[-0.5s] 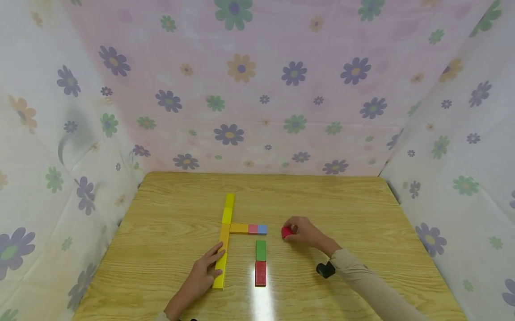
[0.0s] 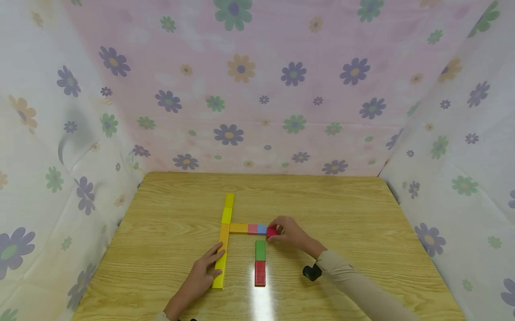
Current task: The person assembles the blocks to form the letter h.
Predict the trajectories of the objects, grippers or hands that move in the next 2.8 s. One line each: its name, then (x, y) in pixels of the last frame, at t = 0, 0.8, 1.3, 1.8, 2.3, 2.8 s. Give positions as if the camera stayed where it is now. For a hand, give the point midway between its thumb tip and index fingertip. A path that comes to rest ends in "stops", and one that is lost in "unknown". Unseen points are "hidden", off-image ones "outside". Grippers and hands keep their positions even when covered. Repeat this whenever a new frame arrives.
small red cube block: (271, 233) (261, 234) stops
right hand: (273, 235) (262, 237) (262, 241) (262, 256) (264, 263) (265, 261)

